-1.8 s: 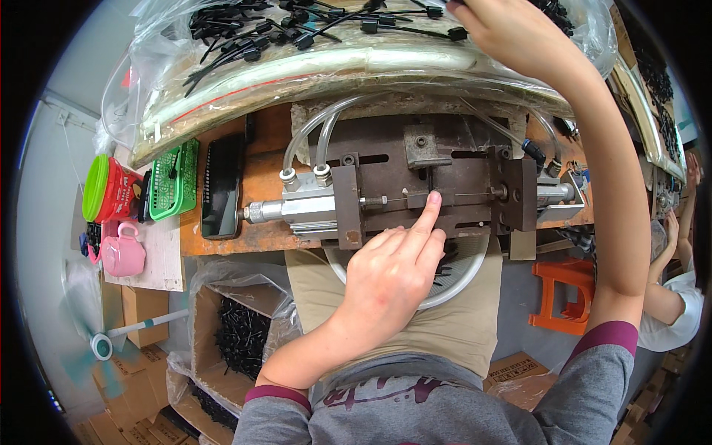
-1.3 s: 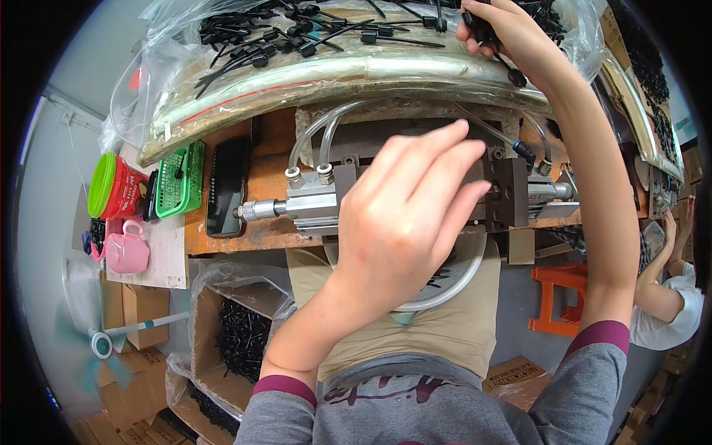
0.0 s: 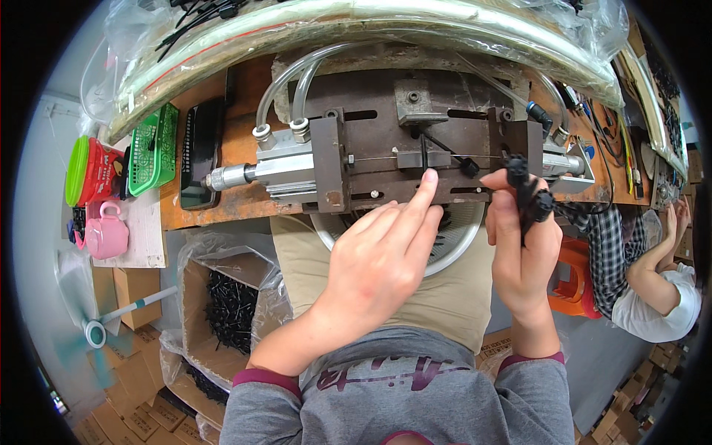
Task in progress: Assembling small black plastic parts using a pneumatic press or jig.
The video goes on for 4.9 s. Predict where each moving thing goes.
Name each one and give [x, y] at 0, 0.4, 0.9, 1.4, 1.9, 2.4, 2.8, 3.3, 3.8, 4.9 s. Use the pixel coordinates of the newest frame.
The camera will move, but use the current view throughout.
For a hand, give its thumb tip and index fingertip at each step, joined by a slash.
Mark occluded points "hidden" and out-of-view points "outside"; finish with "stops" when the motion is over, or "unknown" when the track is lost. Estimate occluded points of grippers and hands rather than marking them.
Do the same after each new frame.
bunch of black plastic stem parts: [526, 198] [536, 221] [515, 225] [529, 270] [526, 268] [531, 266] [523, 247] [507, 236] [460, 257] [509, 241]
black plastic stem part: [451, 154] [451, 154] [451, 154] [451, 154] [458, 149] [477, 181] hidden hidden hidden hidden
black plastic stem part: hidden hidden hidden hidden hidden hidden hidden hidden [421, 253] [423, 176]
left hand: [424, 235]/[431, 210] [422, 231]/[423, 205] [457, 275]/[478, 256] [431, 163]/[436, 147] [431, 163]/[428, 150] [432, 181]/[454, 149] [416, 246]/[423, 225] [433, 238]/[434, 209] [430, 281]/[438, 237] [444, 271]/[454, 242]
right hand: [494, 196]/[489, 184] [532, 216]/[501, 232] [514, 216]/[477, 224] [513, 265]/[492, 256] [512, 263]/[487, 257] [521, 261]/[495, 256] [527, 240]/[492, 237] [509, 219]/[480, 250] [443, 268]/[422, 256] [509, 217]/[480, 243]

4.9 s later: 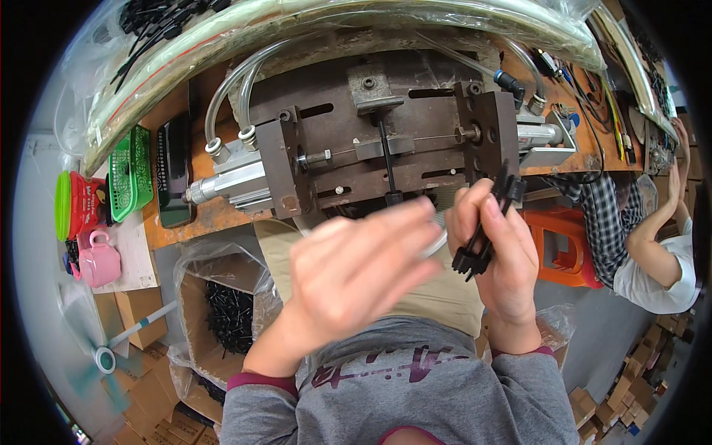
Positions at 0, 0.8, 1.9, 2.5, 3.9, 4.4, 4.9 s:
bunch of black plastic stem parts: [489, 226] [485, 242] hidden hidden hidden hidden hidden
black plastic stem part: hidden hidden [544, 228] [501, 214] [339, 202] [157, 258] [118, 186]
left hand: [422, 262]/[428, 232] [393, 220]/[398, 193] [397, 225]/[399, 196] [396, 221]/[397, 192] [349, 258]/[349, 230] [177, 278]/[164, 270] [123, 200]/[117, 198]
right hand: [487, 199]/[458, 230] [503, 212]/[451, 237] [579, 253]/[494, 183] [470, 277]/[509, 218] [352, 293]/[355, 220] [49, 130]/[57, 117] unknown

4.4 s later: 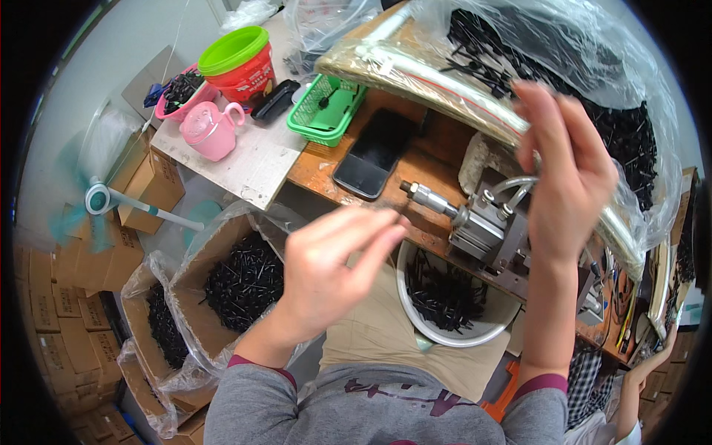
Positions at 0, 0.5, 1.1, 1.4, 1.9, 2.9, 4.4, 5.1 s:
black plastic stem part: [398, 211] [329, 105] hidden hidden hidden hidden hidden hidden
bunch of black plastic stem parts: hidden hidden [564, 137] [585, 144] [574, 149] [597, 259] hidden hidden
black plastic stem part: hidden hidden hidden [561, 118] [555, 255] hidden hidden hidden
black plastic stem part: hidden hidden hidden hidden hidden hidden [546, 284] [532, 275]
left hand: [398, 239]/[400, 225] [321, 119]/[317, 112] [544, 121]/[548, 112] [553, 114]/[555, 110] [528, 307]/[551, 280] [540, 303]/[561, 275] [510, 323]/[541, 302] [521, 334]/[539, 312]
right hand: [528, 94]/[518, 84] [494, 24]/[486, 12] [577, 158]/[574, 132] [586, 161]/[591, 147] [586, 168]/[584, 152] [607, 255]/[596, 238] [547, 311]/[561, 288] [551, 305]/[565, 283]

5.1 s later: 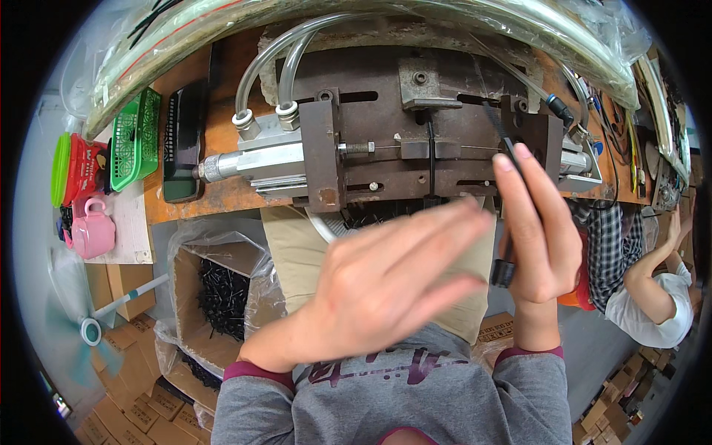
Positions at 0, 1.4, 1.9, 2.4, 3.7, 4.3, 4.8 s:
black plastic stem part: [512, 195] [435, 159] [426, 162] hidden hidden hidden hidden
black plastic stem part: hidden outside [279, 19] [410, 159] hidden hidden hidden
bunch of black plastic stem parts: hidden hidden hidden outside [509, 193] [529, 215] [534, 206]
black plastic stem part: hidden hidden hidden hidden [458, 201] [429, 149] hidden
left hand: [458, 266]/[470, 227] outside [285, 106]/[273, 42] [404, 258]/[404, 230] [441, 269]/[451, 229] [440, 236]/[446, 203] [414, 229]/[427, 205]
right hand: [496, 199]/[500, 157] [446, 223]/[448, 206] [414, 154]/[422, 102] outside [500, 200]/[502, 155] [506, 211]/[523, 192] [510, 212]/[522, 175]

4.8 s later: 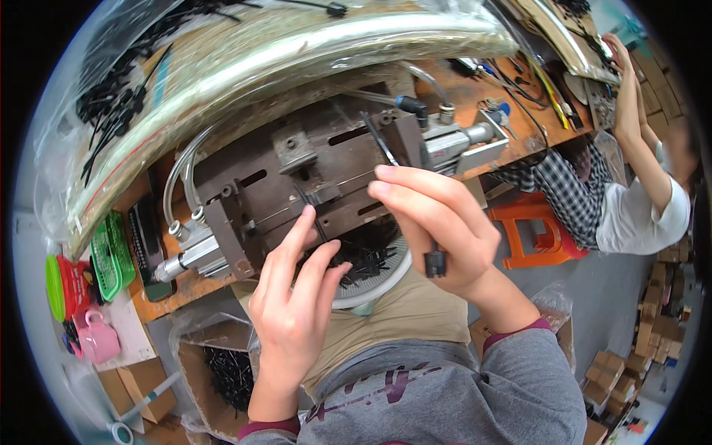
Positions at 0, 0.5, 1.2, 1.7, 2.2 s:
bunch of black plastic stem parts: [412, 206] [421, 247] [398, 271] [419, 253] hidden
black plastic stem part: [315, 217] [310, 189] hidden hidden hidden
black plastic stem part: hidden [390, 199] [332, 230] [319, 190] hidden
left hand: [336, 266]/[331, 243] [340, 251]/[330, 234] [358, 280]/[350, 253] [344, 257]/[337, 236] [332, 253]/[326, 234]
right hand: [398, 220]/[379, 188] [403, 250]/[393, 229] [382, 280]/[362, 259] [383, 283]/[423, 221] [361, 262]/[358, 233]

